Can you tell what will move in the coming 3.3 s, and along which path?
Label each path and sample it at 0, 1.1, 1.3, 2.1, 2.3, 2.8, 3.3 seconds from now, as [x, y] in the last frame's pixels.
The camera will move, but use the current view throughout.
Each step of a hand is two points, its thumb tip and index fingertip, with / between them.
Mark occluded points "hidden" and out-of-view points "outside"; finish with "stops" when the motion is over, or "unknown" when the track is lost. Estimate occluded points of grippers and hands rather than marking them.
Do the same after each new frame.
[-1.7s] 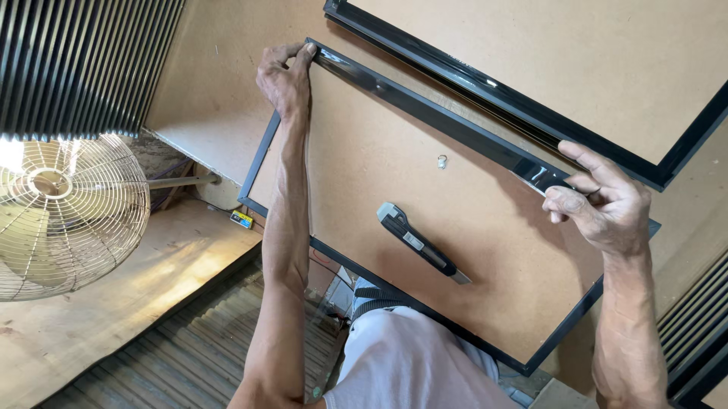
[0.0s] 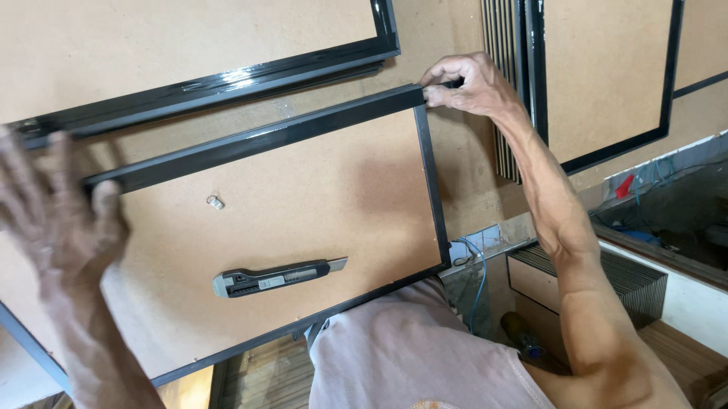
black and grey utility knife: [276, 278] [276, 278] [276, 278] [368, 207] [401, 155] [413, 141] [351, 270]
roll of black tape: [450, 86] [431, 93] [434, 92] [418, 99] [411, 99] [419, 74] [444, 185]
left hand: [138, 176]/[99, 125] [73, 110]/outside unknown
right hand: [427, 98]/[427, 82] [417, 75]/[416, 61] [418, 74]/[413, 58] [404, 80]/[397, 78] [396, 80]/[393, 86] [422, 70]/[428, 77] [448, 187]/[436, 175]

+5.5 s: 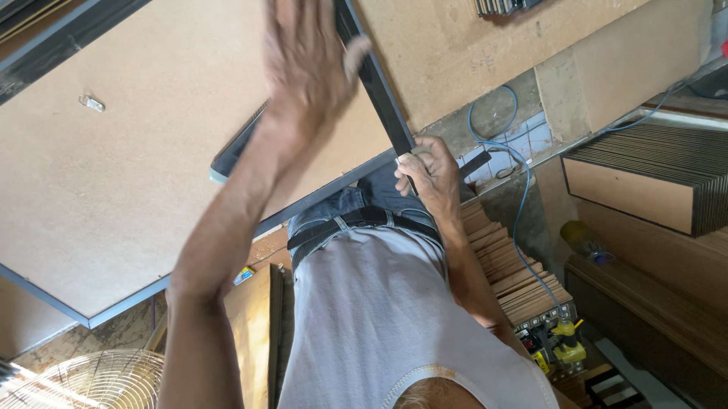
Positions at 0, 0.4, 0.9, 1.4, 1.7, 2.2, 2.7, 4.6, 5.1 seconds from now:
black and grey utility knife: [241, 144] [241, 144] [256, 124] [363, 180] [359, 183] [380, 145] [77, 215] outside outside
roll of black tape: [414, 176] [408, 178] [409, 177] [402, 180] [400, 175] [510, 202] [282, 240] [179, 315] [181, 314]
right hand: [404, 160]/[409, 143] [404, 165]/[411, 146] [409, 157]/[405, 163] [396, 162]/[391, 166] [393, 159]/[388, 163] [514, 210]/[511, 206] [282, 246]/[276, 223] [183, 320]/[192, 303] [171, 306]/[180, 292]

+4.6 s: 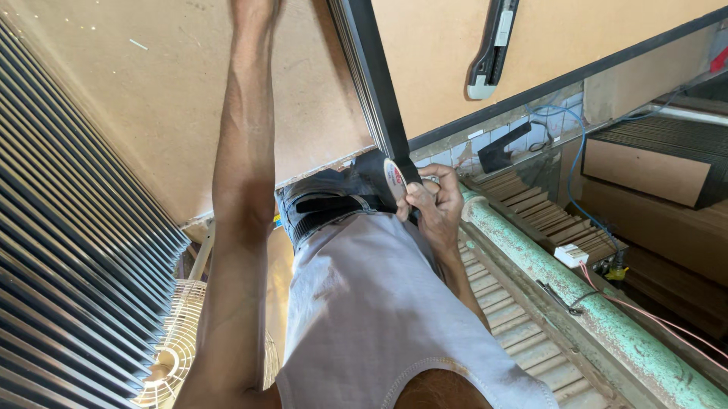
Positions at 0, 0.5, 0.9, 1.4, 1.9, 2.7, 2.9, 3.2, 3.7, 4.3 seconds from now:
black and grey utility knife: [496, 40] [496, 40] [496, 40] [492, 62] [357, 175] [367, 108] [384, 81] outside outside outside
roll of black tape: [403, 184] [406, 183] [396, 177] [385, 174] [391, 181] [489, 159] [531, 121] [629, 43] [611, 16] [585, 42]
right hand: [412, 188]/[421, 171] [400, 171]/[403, 160] [396, 167]/[390, 163] [385, 163]/[377, 163] [386, 162]/[382, 171] [499, 163]/[493, 159] [539, 129]/[537, 117] [633, 51]/[621, 36] [631, 33]/outside [600, 39]/outside

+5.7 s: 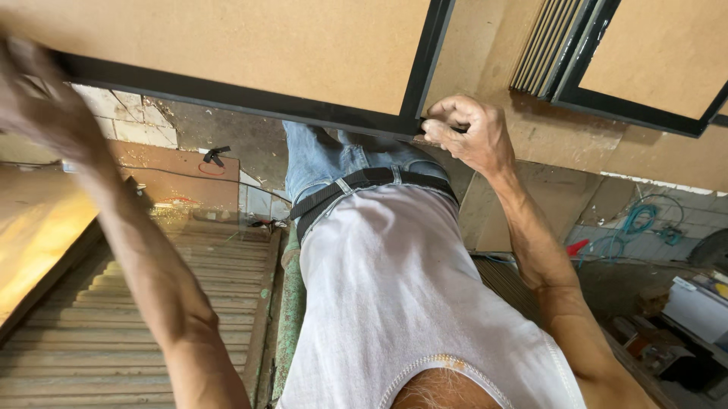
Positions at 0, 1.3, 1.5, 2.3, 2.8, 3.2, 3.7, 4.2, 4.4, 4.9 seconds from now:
black and grey utility knife: hidden outside outside [394, 165] [271, 142] outside outside outside outside [183, 14]
roll of black tape: [446, 126] [439, 123] [427, 131] [411, 137] [423, 112] [443, 102] outside outside outside outside
black picture frame with brown backing: [245, 34] [245, 34] [245, 34] [245, 34] [245, 34] outside outside outside hidden hidden
left hand: [118, 72]/[61, 33] outside outside [380, 204]/[384, 154] [248, 149]/[246, 113] outside outside outside outside outside
right hand: [428, 123]/[433, 112] [436, 117]/[433, 126] [416, 123]/[414, 135] [393, 135]/[391, 137] [388, 135]/[425, 88] [400, 105]/[449, 79] outside outside outside outside

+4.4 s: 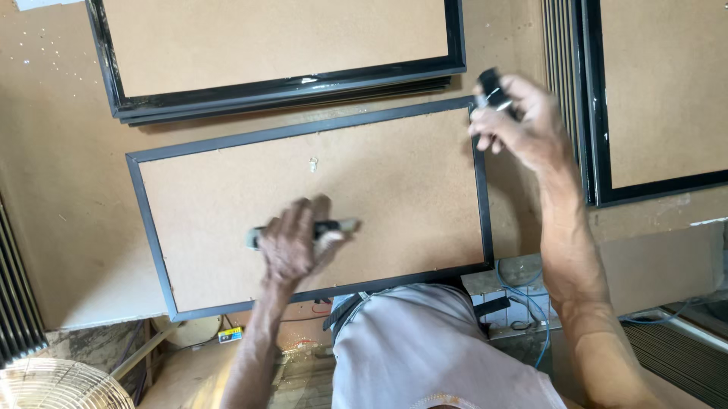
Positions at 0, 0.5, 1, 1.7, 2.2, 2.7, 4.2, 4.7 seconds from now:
black and grey utility knife: [307, 232] [337, 251] [337, 251] [337, 251] [337, 251] [337, 251] [337, 251] [382, 209]
roll of black tape: [494, 97] [390, 173] [401, 131] [431, 96] [531, 106] [515, 109] [511, 125] [489, 123]
left hand: [345, 230]/[313, 203] [368, 171]/[362, 166] [147, 156]/[139, 160] [140, 162]/[117, 165] unknown
right hand: [479, 113]/[481, 98] [380, 194]/[372, 172] [397, 135]/[379, 105] [443, 91]/[427, 59] [504, 109]/[508, 97] [494, 111]/[496, 103] [497, 108]/[492, 103] [475, 104]/[473, 110]

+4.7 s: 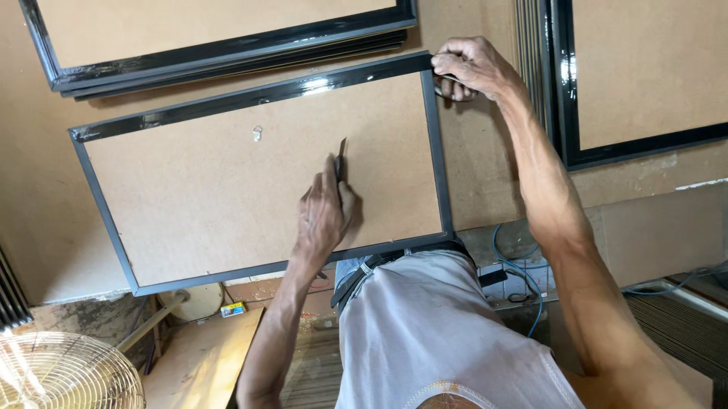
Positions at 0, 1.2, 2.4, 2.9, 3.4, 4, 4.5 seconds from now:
black and grey utility knife: [338, 176] [346, 164] [350, 176] [350, 176] [350, 176] [350, 176] [346, 198]
roll of black tape: [455, 82] [459, 144] [439, 214] [446, 283] [438, 265] [436, 270] [432, 265]
left hand: [345, 183]/[327, 151] [375, 153]/[368, 133] [411, 69]/[396, 30] unknown
right hand: [438, 61]/[438, 68] [461, 137]/[453, 129] [432, 224]/[452, 194] [451, 285]/[462, 270] [435, 255]/[444, 243] [434, 257]/[437, 247] [433, 248]/[426, 253]

